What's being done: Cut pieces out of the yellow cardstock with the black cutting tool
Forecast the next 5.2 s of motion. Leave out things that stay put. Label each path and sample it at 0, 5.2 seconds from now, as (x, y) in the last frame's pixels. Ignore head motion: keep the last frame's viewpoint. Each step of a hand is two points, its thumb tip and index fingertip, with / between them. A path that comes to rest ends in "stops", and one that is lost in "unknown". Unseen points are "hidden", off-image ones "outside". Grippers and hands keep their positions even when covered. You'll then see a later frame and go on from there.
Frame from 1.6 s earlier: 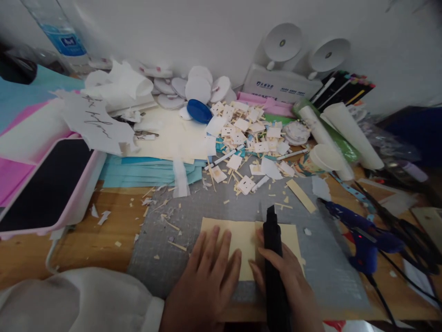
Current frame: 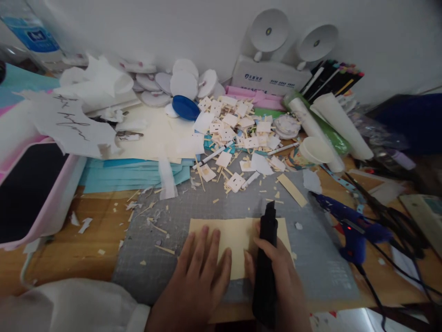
black craft knife: (267, 261) (301, 230)
left hand: (226, 298)/(231, 252) (221, 327)/(241, 268)
right hand: (250, 257)/(252, 242) (266, 214)/(252, 198)

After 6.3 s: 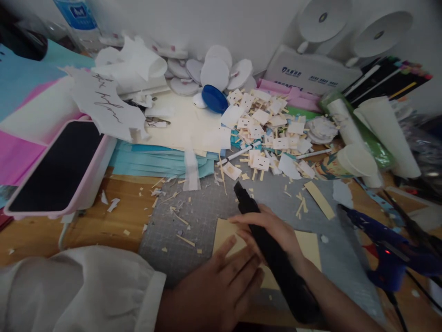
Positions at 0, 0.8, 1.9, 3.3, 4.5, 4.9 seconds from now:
black craft knife: (274, 254) (240, 234) (238, 234) (234, 236) (240, 241) (232, 241)
left hand: (255, 310)/(263, 272) (249, 313)/(265, 288) (250, 316)/(265, 288) stops
right hand: (237, 228)/(231, 221) (222, 219)/(220, 212) (221, 216)/(218, 212) (226, 220)/(216, 214) (226, 221)/(217, 216) (224, 221)/(212, 220)

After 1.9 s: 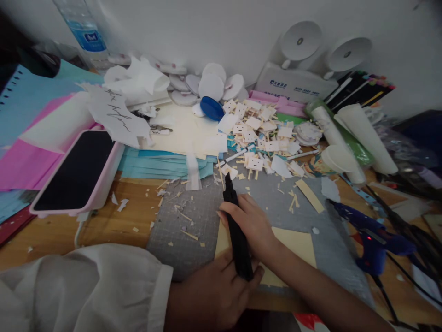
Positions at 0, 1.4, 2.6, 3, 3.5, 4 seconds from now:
black craft knife: (237, 228) (233, 229) (239, 232) (232, 233) (241, 216) (232, 232)
right hand: (221, 212)/(219, 209) (226, 215)/(217, 211) (226, 216)/(218, 211) (224, 216)/(213, 215) (233, 206)/(223, 200) (224, 217)/(212, 216)

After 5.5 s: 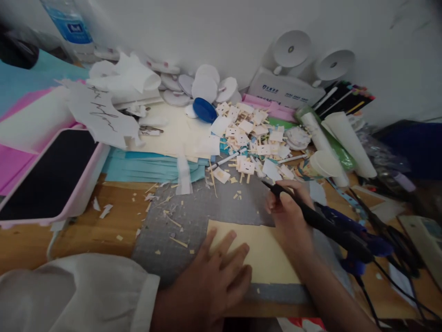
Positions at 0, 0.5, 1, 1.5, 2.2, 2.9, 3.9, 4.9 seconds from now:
black craft knife: (314, 219) (329, 211) (324, 210) (324, 212) (323, 217) (310, 264) (279, 278) (259, 283)
left hand: (234, 320)/(250, 271) (240, 311)/(248, 266) (238, 316)/(248, 266) (235, 307)/(249, 265) (235, 306)/(249, 266) (228, 318)/(252, 264) (229, 312)/(243, 257) (234, 297)/(244, 261)
right hand: (280, 192)/(279, 184) (302, 192)/(291, 193) (294, 192)/(284, 194) (292, 192)/(281, 194) (282, 196)/(289, 215) (261, 235)/(270, 227) (246, 233)/(250, 225) (234, 239)/(231, 233)

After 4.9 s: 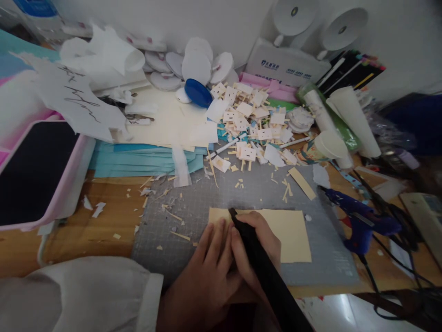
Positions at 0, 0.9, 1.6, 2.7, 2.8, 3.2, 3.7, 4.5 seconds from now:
black craft knife: (266, 272) (256, 275) (256, 284) (248, 287) (247, 286) (247, 285) (311, 279) (282, 233)
left hand: (240, 286)/(249, 250) (240, 284)/(247, 250) (234, 281)/(239, 250) (230, 282)/(241, 255) (231, 282)/(243, 255) (230, 283)/(239, 254) (238, 288)/(250, 251) (237, 280)/(248, 250)
right hand: (237, 230)/(234, 224) (231, 233)/(228, 222) (228, 243)/(231, 231) (231, 244)/(228, 245) (231, 245)/(229, 251) (231, 244)/(230, 255) (267, 240)/(270, 233) (238, 229)/(230, 225)

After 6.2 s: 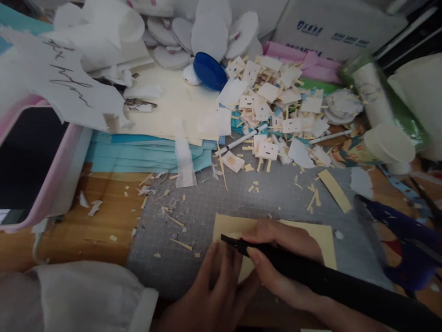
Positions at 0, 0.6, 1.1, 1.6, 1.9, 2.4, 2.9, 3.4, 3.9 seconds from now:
black craft knife: (325, 279) (329, 277) (339, 273) (346, 216) (343, 216) (351, 209) (345, 211) (292, 242) (282, 246)
yellow cardstock sheet: (274, 253) (274, 253) (274, 253) (274, 253) (274, 253) (274, 253) (274, 253) (274, 253) (273, 266)
small yellow cardstock cutout: hidden hidden hidden hidden hidden (226, 233) (232, 232) (235, 231) (240, 255)
left hand: (244, 301)/(260, 262) (246, 301)/(261, 265) (246, 303)/(260, 268) (246, 309)/(260, 271) (241, 274)/(244, 240) (222, 232)/(225, 230) (234, 230)/(231, 232) (237, 236)/(232, 232) (259, 279)/(253, 234)
right hand: (252, 250)/(246, 246) (255, 253)/(249, 247) (262, 246)/(259, 245) (302, 193)/(295, 209) (301, 190)/(303, 215) (328, 186)/(323, 208) (321, 185)/(310, 203) (263, 209)/(260, 184) (251, 213)/(244, 194)

